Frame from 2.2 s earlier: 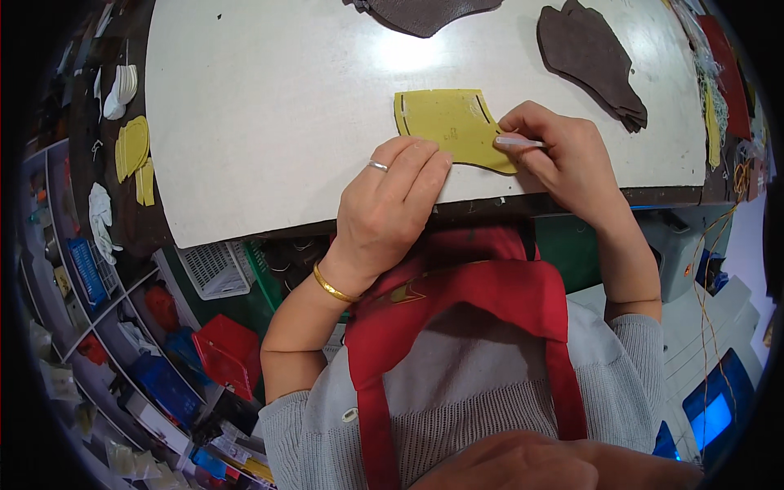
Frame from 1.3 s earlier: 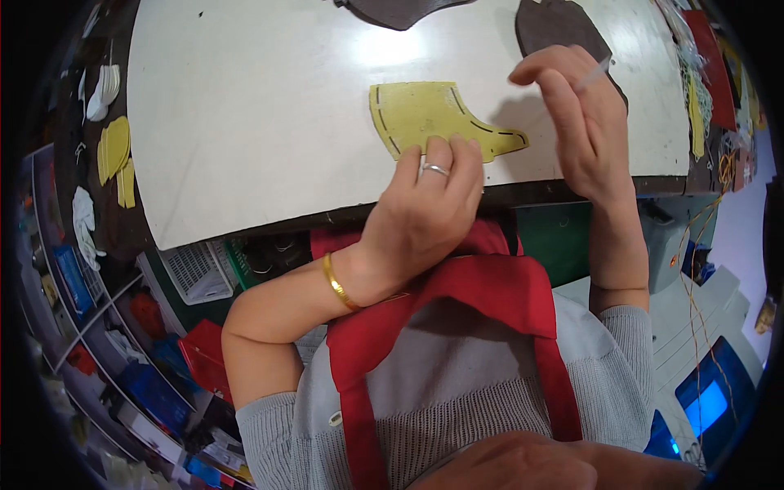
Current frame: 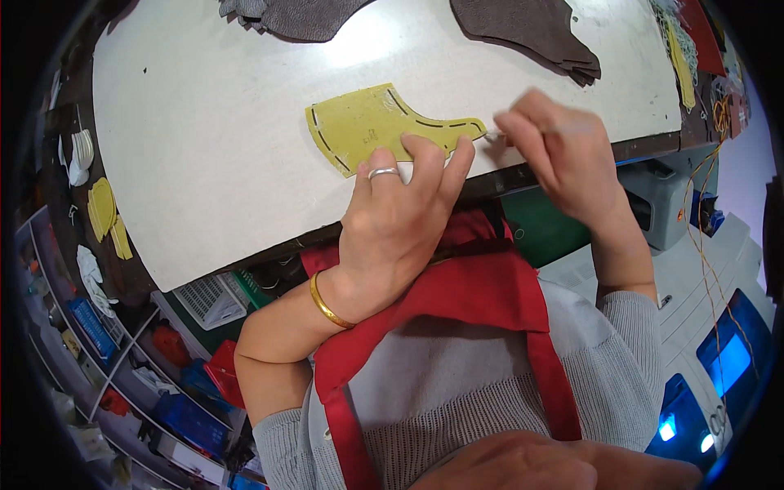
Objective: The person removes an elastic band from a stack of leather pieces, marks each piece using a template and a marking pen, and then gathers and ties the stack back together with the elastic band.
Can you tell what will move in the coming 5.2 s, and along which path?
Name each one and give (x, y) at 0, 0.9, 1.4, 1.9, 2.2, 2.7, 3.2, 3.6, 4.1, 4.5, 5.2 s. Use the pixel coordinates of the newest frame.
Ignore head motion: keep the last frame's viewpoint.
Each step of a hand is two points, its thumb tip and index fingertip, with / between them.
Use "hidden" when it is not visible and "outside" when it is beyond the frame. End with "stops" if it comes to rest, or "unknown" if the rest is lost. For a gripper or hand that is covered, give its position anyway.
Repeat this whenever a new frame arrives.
yellow pattern template: (374, 127) (403, 99) (371, 125) (382, 124) (375, 127) (367, 130) (370, 129) (373, 125) (507, 4) (382, 121) (378, 123)
translucent marking pen: (539, 131) (515, 99) (454, 126) (494, 111) (484, 78) (399, 45) (476, 92) (545, 78) (589, 23) (473, 105) (496, 107)
dark brown leather piece: (312, 15) (334, 139) (401, 163) hidden hidden hidden hidden hidden (502, 12) stops
dark brown leather piece: hidden (323, 17) (323, 17) (323, 17) (323, 17) (323, 17) (323, 17) (323, 17) outside (399, 161) hidden
left hand: (416, 175)/(457, 138) (371, 182)/(374, 163) (368, 186)/(375, 154) (376, 184)/(420, 138) (430, 186)/(430, 142) (438, 179)/(433, 144) (439, 174)/(443, 144) (422, 163)/(451, 126) (364, 65)/(359, 28) (368, 179)/(369, 162) (375, 181)/(413, 138)
right hand: (497, 118)/(514, 118) (472, 81)/(471, 76) (432, 113)/(436, 100) (476, 113)/(483, 91) (423, 92)/(420, 77) (346, 81)/(354, 74) (426, 101)/(444, 86) (482, 89)/(487, 82) (561, 27)/(560, 22) (444, 108)/(443, 99) (471, 113)/(481, 91)

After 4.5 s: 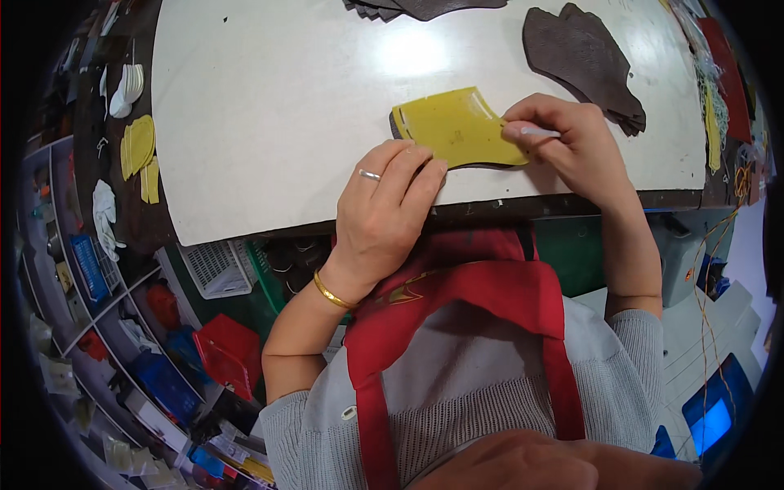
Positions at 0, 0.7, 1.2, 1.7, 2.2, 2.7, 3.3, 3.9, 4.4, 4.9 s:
yellow pattern template: (456, 127) (450, 129) (430, 129) (413, 111) (445, 132) (446, 131) (553, 62) (438, 124) stops
translucent marking pen: (537, 132) (553, 138) (508, 108) (427, 138) (527, 74) (592, 160) (620, 105) (514, 118) (538, 92) (550, 94)
dark brown leather piece: (472, 165) hidden hidden hidden hidden hidden (585, 49) stops
dark brown leather piece: (439, 6) (439, 6) (439, 6) (439, 6) (439, 6) (439, 6) (439, 6) (457, 160) hidden hidden
left hand: (430, 178)/(438, 161) (436, 182)/(479, 150) (490, 198)/(495, 159) (496, 202)/(498, 165) (501, 188)/(499, 156) (483, 178)/(511, 148) (477, 78)/(494, 51) (417, 173)/(424, 158) (420, 178)/(440, 144) (472, 186)/(476, 147)
right hand: (512, 129)/(511, 121) (532, 139)/(542, 121) (459, 129)/(461, 116) (420, 153)/(418, 138) (479, 82)/(483, 86) (549, 141)/(570, 139) (590, 101)/(595, 99) (496, 120)/(490, 108) (524, 118)/(525, 104) (487, 98)/(493, 83)

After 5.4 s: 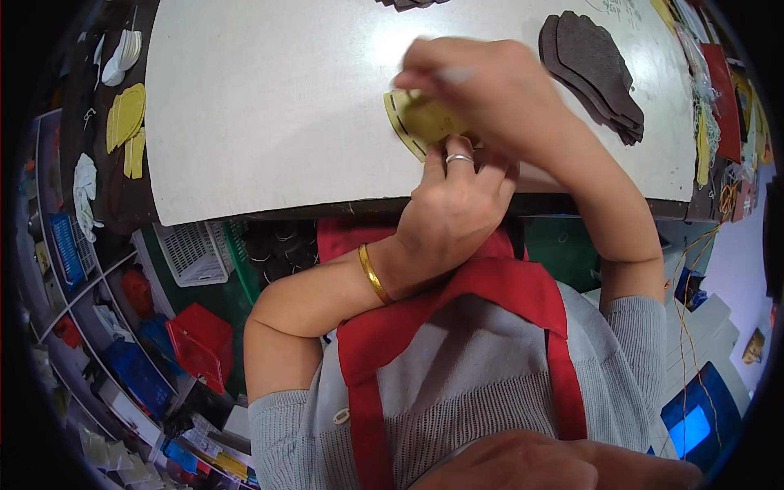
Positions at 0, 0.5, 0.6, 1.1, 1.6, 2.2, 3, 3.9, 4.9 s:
yellow pattern template: (429, 120) (440, 116) (445, 114) (447, 104) (571, 60) (451, 112) (451, 109) (441, 112) (599, 56)
translucent marking pen: (448, 75) (544, 103) (587, 118) (495, 113) (647, 129) (532, 119) (610, 98) (532, 72) (648, 93)
dark brown leather piece: outside outside outside outside (468, 95) (475, 148) hidden hidden (609, 32)
dark brown leather piece: hidden hidden hidden hidden (456, 30) (456, 30) (456, 30) (456, 30) (462, 14)
left hand: (492, 185)/(496, 147) (492, 173)/(500, 142) (487, 167)/(512, 135) (480, 152)/(491, 137) (433, 157)/(451, 135) (430, 165)/(438, 142) (475, 165)/(490, 128) (495, 164)/(499, 133) (481, 88)/(501, 59)
right hand: (428, 74)/(427, 64) (509, 96)/(524, 93) (549, 108)/(563, 107) (511, 119)/(523, 111) (626, 104)/(618, 90) (516, 117)/(506, 106) (546, 86)/(550, 70) (490, 74)/(495, 75) (631, 98)/(628, 92)

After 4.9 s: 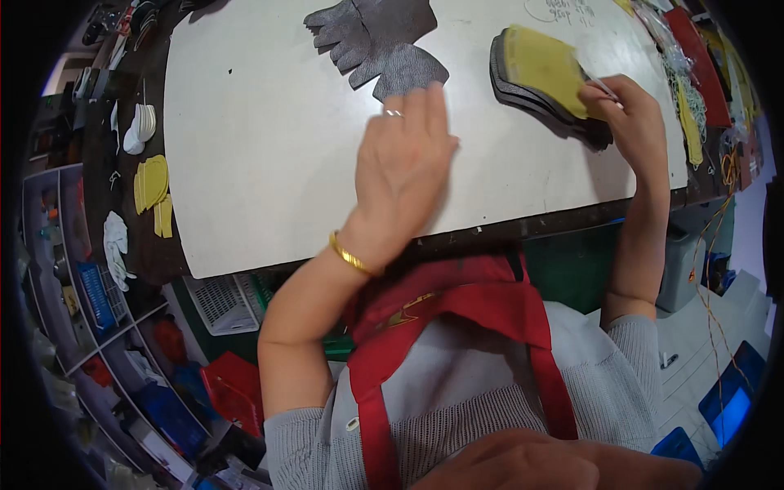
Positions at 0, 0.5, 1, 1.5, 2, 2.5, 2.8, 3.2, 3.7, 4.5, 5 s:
yellow pattern template: (546, 69) (518, 67) (473, 194) (456, 167) (444, 163) (446, 161) (435, 163) (436, 163) (411, 165) (441, 162) (441, 153)
translucent marking pen: (603, 88) (572, 97) (549, 129) (502, 124) (473, 128) (492, 127) (482, 154) (434, 111) (407, 129) (536, 173) (458, 128)
dark brown leather piece: (410, 71) (439, 128) (458, 138) (432, 141) (460, 194) hidden hidden hidden hidden hidden hidden
left hand: (438, 137)/(447, 107) (413, 160)/(427, 139) (436, 191)/(449, 158) (417, 208)/(422, 188) (408, 205)/(424, 176) (411, 202)/(431, 177) (431, 209)/(454, 179) (451, 213)/(458, 185) (457, 220)/(466, 187) (453, 215)/(462, 186) (448, 191)/(455, 179)
right hand: (586, 99)/(584, 95) (554, 92)/(553, 94) (494, 163)/(482, 167) (473, 138)/(474, 132) (460, 140)/(464, 127) (482, 143)/(487, 122) (480, 150)/(488, 133) (393, 128)/(407, 129) (374, 147)/(393, 136) (484, 168)/(498, 166) (472, 137)/(482, 126)

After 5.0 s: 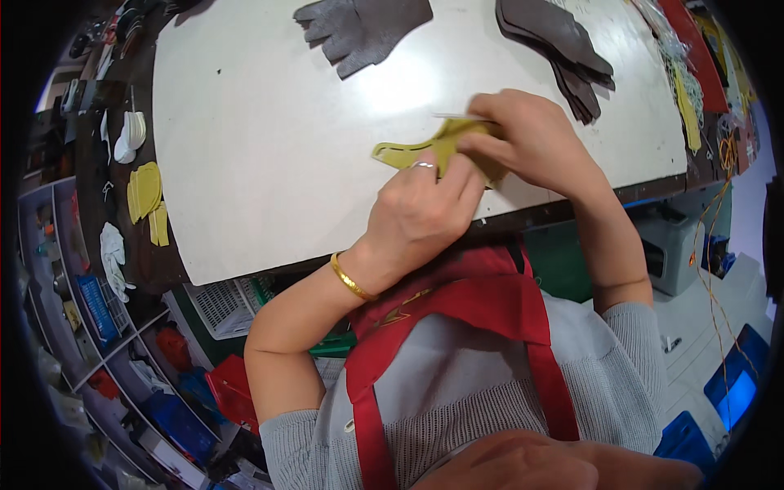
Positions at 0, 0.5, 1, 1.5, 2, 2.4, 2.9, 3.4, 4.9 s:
yellow pattern template: (443, 145) (513, 110) (430, 170) (431, 165) (376, 173) (372, 174) (435, 164) (435, 160) (442, 161)
translucent marking pen: (461, 118) (585, 97) (462, 142) (487, 136) (388, 128) (376, 138) (532, 127) (485, 120) (477, 116)
dark brown leather piece: (387, 27) (442, 161) (445, 202) hidden hidden hidden hidden hidden (551, 77)
dark brown leather piece: hidden (341, 58) (341, 58) (341, 58) (341, 58) (341, 58) (341, 58) (341, 58) (449, 193)
left hand: (452, 183)/(459, 171) (424, 199)/(430, 174) (440, 233)/(416, 187) (405, 213)/(431, 186) (444, 220)/(444, 199) (449, 220)/(451, 196) (435, 216)/(453, 192) (427, 207)/(444, 181) (410, 204)/(413, 181)
right hand: (476, 127)/(484, 116) (554, 82)/(546, 76) (444, 144)/(443, 126) (472, 151)/(474, 121) (352, 160)/(364, 147) (344, 163)/(367, 146) (479, 134)/(488, 137) (484, 119)/(484, 125) (467, 131)/(465, 108)

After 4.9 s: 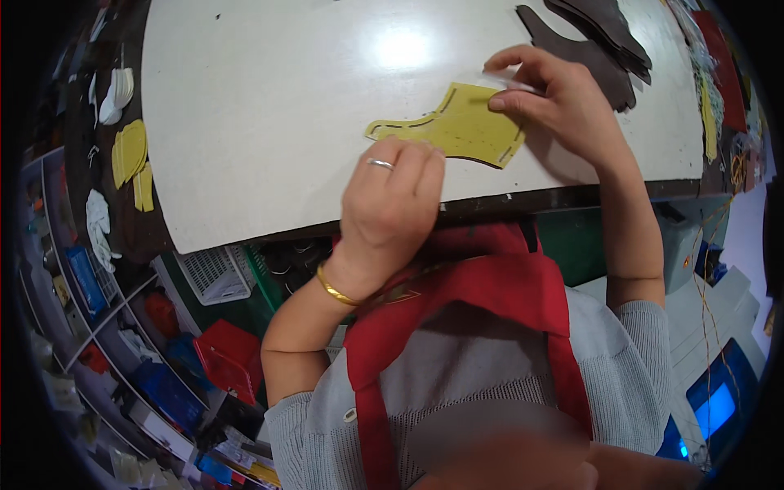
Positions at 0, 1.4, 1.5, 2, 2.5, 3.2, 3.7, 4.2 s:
yellow pattern template: (468, 126) (460, 124) (464, 124) (470, 123) (507, 82) (546, 49) (456, 126) (449, 139)
translucent marking pen: (510, 83) (558, 70) (574, 100) (514, 76) (549, 60) (612, 48) (531, 88) (504, 109)
dark brown leather piece: (478, 162) hidden hidden hidden (486, 42) (516, 58) stops
dark brown leather piece: hidden hidden hidden outside outside (345, 37) (459, 170) (460, 178)
dark brown leather piece: hidden hidden hidden hidden hidden (387, 26) (347, 54) (347, 54)
left hand: (429, 170)/(436, 145) (467, 183)/(482, 155) (468, 183)/(481, 154) (453, 170)/(471, 143) (440, 1)/outside (329, 92)/(340, 71) (439, 198)/(438, 169) (420, 182)/(429, 153)
right hand: (497, 98)/(496, 73) (501, 81)/(507, 77) (530, 90)/(534, 91) (514, 76)/(519, 75) (535, 79)/(554, 61) (584, 45)/(582, 38) (493, 97)/(493, 92) (489, 114)/(491, 96)

